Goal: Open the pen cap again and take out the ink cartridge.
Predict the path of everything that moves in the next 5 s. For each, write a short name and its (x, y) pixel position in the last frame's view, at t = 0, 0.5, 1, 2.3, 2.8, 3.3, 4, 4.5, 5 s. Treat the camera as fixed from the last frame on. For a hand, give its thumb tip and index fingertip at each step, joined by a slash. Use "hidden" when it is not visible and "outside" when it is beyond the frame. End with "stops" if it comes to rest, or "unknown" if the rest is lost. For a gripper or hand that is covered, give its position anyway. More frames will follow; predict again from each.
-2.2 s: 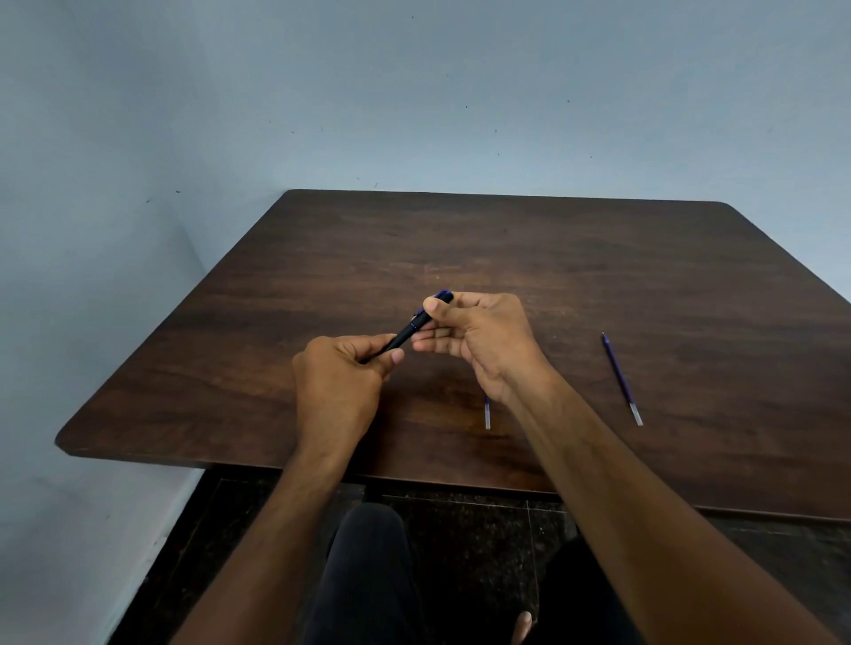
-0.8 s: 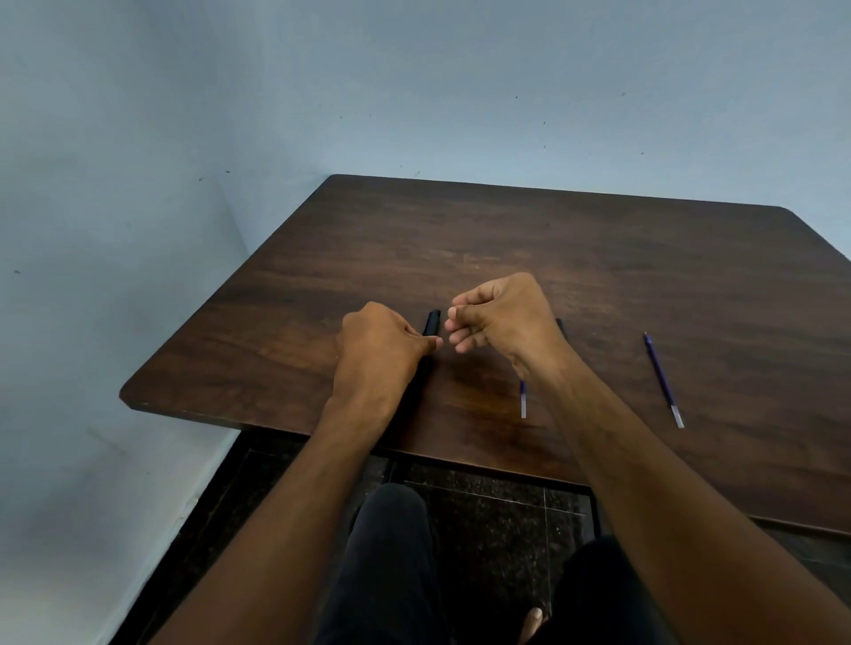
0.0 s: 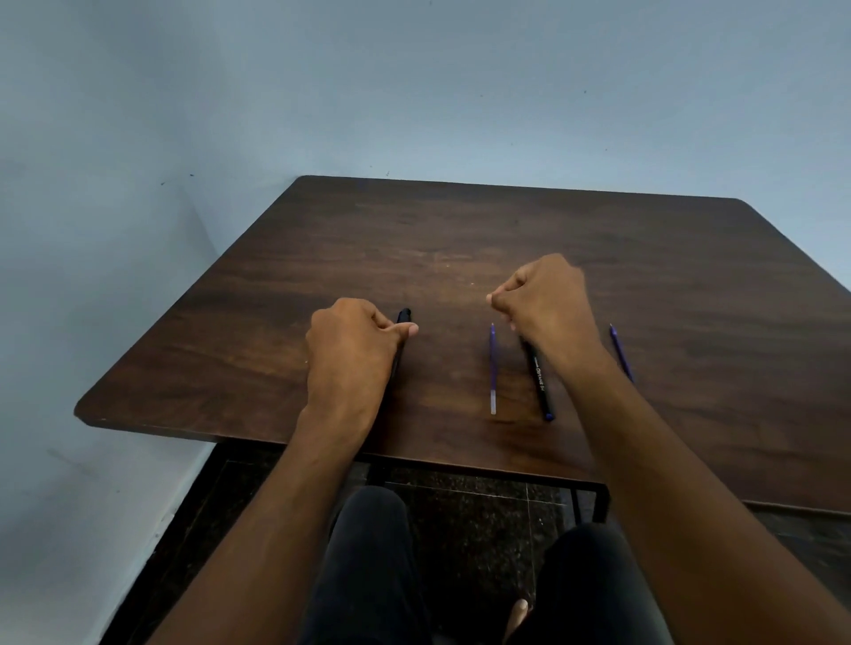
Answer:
black capped pen: (398, 355) (401, 341) (405, 325) stops
black pen barrel with white lettering: (539, 379) (541, 378) (541, 363) (558, 310) (576, 350) (584, 352) (547, 359) (538, 358) (536, 354)
black pen cap with blue clip: hidden (527, 327) (506, 295) (491, 295) (523, 329) (522, 336) (519, 344) stops
blue and black pen grip section: hidden hidden hidden (526, 268) (550, 289) (556, 293) (513, 298) (502, 296) (501, 287)
left hand: (419, 317)/(399, 334) (476, 308)/(472, 314) (498, 300)/(499, 306) (501, 285)/(482, 304) (539, 320)/(507, 329) (541, 338)/(503, 338) (512, 298)/(525, 300) (504, 300)/(510, 300) (521, 285)/(505, 296)
right hand: (489, 293)/(495, 303) (509, 341)/(548, 340) (507, 318)/(521, 325) (538, 288)/(537, 294) (544, 306)/(549, 318) (552, 309)/(559, 323) (521, 319)/(518, 327) (512, 320)/(510, 325) (510, 312)/(510, 314)

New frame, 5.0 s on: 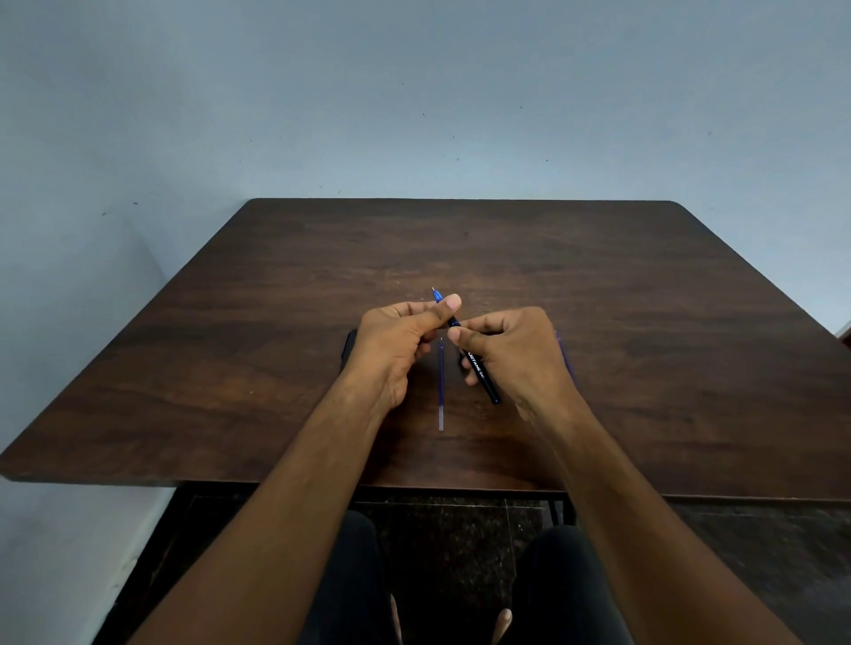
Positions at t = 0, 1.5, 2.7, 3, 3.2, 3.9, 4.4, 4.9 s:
black pen barrel with white lettering: (479, 367) (484, 367) (487, 365) (489, 365) (485, 365) (488, 365) (496, 367) (520, 367)
blue and black pen grip section: (443, 303) (448, 307) (445, 305) (447, 306) (444, 305) (443, 305) (449, 303) (427, 285)
left hand: (460, 300)/(449, 311) (453, 298)/(465, 302) (458, 296)/(449, 308) (450, 305)/(458, 301) (455, 299)/(448, 306) (453, 295)/(445, 304) (458, 290)/(449, 304) (429, 276)/(425, 284)
right hand: (453, 327)/(454, 328) (457, 329)/(456, 327) (456, 329)/(457, 328) (459, 328)/(459, 326) (456, 330)/(457, 327) (457, 333)/(457, 320) (464, 329)/(462, 329) (489, 335)/(483, 337)

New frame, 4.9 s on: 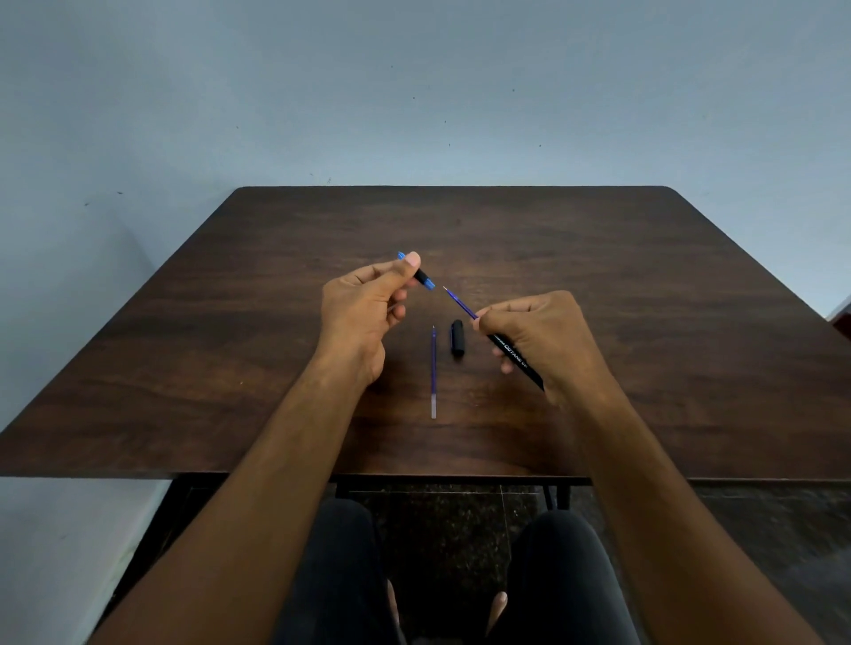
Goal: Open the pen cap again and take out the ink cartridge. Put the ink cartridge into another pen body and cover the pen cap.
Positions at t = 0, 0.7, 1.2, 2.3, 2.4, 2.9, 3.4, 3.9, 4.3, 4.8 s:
black pen barrel with white lettering: (512, 354) (518, 355) (518, 357) (443, 339) (445, 338) (458, 338) (447, 335) (392, 334) (378, 342) (375, 347)
blue and black pen grip section: (418, 271) (456, 368) (465, 383) stops
blue ink cartridge: (433, 371) (433, 371) (433, 371) (433, 371) (433, 371) (433, 371) (433, 371) (433, 371) (433, 371) (410, 368)
blue ink cartridge: (463, 305) (481, 295) (487, 294) (489, 292) (497, 287) (599, 325) (588, 357) (562, 361) stops
left hand: (420, 263)/(416, 271) (474, 353)/(447, 359) (488, 378)/(449, 360) (460, 327)/(451, 310) (463, 330)/(453, 313) (480, 327)/(470, 314) (467, 322)/(458, 309) (409, 313)/(402, 304) (392, 315)/(385, 315) (389, 321)/(384, 320)
right hand: (481, 322)/(475, 324) (489, 310)/(489, 320) (489, 311)/(491, 322) (486, 287)/(485, 302) (502, 276)/(502, 290) (578, 303)/(591, 318) (559, 335)/(583, 348) (508, 314)/(520, 321) (415, 356)/(441, 336) (411, 354)/(432, 344)

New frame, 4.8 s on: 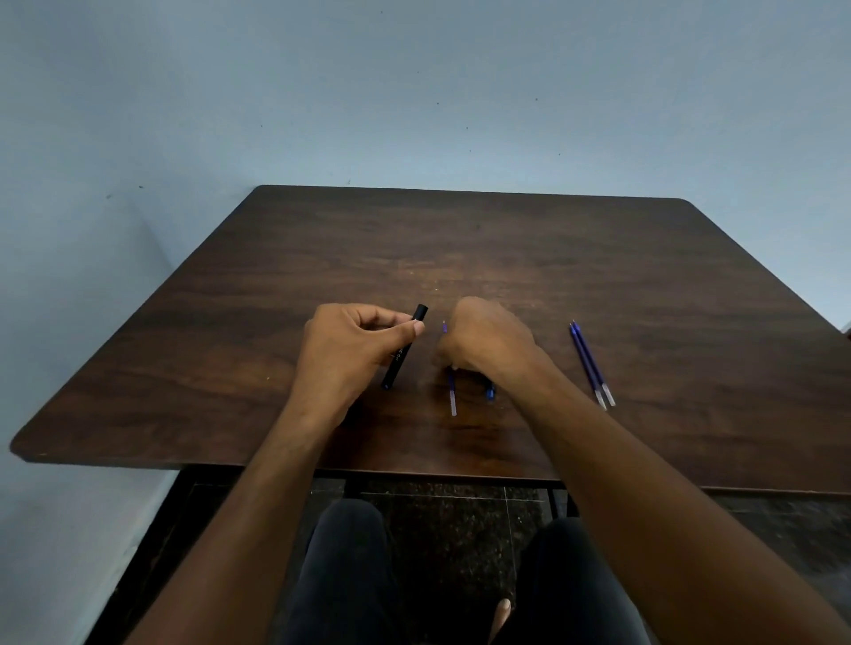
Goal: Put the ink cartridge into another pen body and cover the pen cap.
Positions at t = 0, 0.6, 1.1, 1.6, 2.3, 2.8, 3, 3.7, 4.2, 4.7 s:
blue and black pen grip section: (491, 391) (491, 391) (491, 391) (491, 391) (491, 391) (491, 391) (491, 391) (510, 278) (504, 273) (492, 280)
blue ink cartridge: (449, 368) (489, 263) (481, 267) (452, 296) (448, 307) (451, 301) (452, 300) (460, 302) stops
left hand: (419, 322)/(414, 321) (424, 335)/(422, 319) (425, 328)/(423, 318) (429, 325)/(427, 314) (433, 328)/(431, 318) (436, 323)/(431, 312) (435, 327)/(427, 317) (438, 332)/(431, 316) stops
right hand: (435, 356)/(457, 346) (490, 260)/(485, 274) (481, 269)/(476, 280) (450, 300)/(446, 312) (459, 283)/(460, 297) (453, 297)/(468, 314) (471, 356)/(501, 364) (497, 287)/(498, 288) (490, 282)/(490, 279) (481, 289)/(478, 284)

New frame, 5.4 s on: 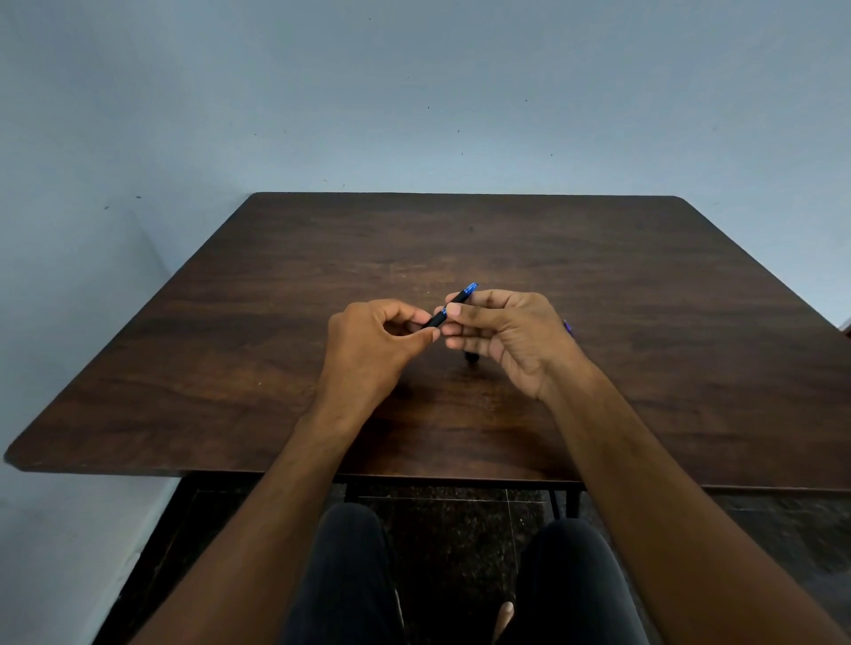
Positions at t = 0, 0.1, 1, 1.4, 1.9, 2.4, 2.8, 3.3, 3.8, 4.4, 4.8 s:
black pen cap with blue clip: (471, 352) (471, 352) (471, 352) (471, 352) (471, 352) (471, 352) (471, 352) (471, 352) (471, 352) (468, 340) (487, 294)
blue and black pen grip section: (460, 298) (461, 296) (464, 295) (462, 298) (466, 297) (458, 289) (459, 299) (457, 297) (455, 297) (439, 308) (448, 310)
left hand: (435, 330)/(429, 317) (435, 329)/(431, 316) (443, 332)/(433, 315) (442, 335)/(432, 316) (448, 336)/(436, 318) (443, 330)/(433, 303) (443, 332)/(439, 313) (439, 331)/(433, 314) (437, 332)/(431, 316) (419, 339)/(412, 321) (428, 343)/(418, 324)
right hand: (450, 314)/(447, 309) (448, 309)/(449, 310) (448, 302)/(451, 305) (446, 298)/(451, 303) (440, 297)/(455, 307) (446, 293)/(445, 294) (454, 289)/(453, 288) (450, 291)/(446, 291) (445, 290)/(449, 296) (457, 346)/(477, 339) (475, 291)/(477, 296)

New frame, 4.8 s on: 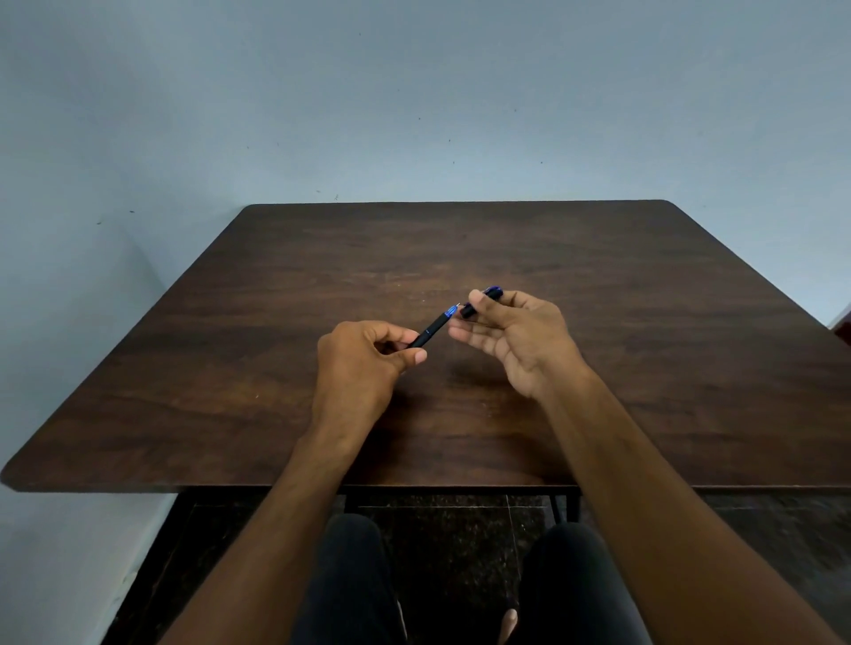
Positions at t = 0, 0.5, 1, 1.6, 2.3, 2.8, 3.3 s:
black pen barrel with white lettering: (406, 354) (411, 350) (409, 357) (401, 351) (380, 390) (371, 396) (359, 398)
black pen cap with blue clip: (481, 302) (470, 300) (446, 305) (416, 300) (377, 346) (366, 346) (362, 349)
left hand: (424, 351)/(414, 332) (429, 348)/(420, 331) (425, 344)/(422, 329) (423, 337)/(416, 328) (339, 337)/(334, 339) (351, 348)/(349, 349) (345, 332)/(349, 344)
right hand: (470, 298)/(472, 303) (459, 296)/(459, 304) (432, 306)/(437, 313) (399, 321)/(410, 328) (367, 352)/(386, 357) (354, 352)/(376, 366) (372, 329)/(379, 357)

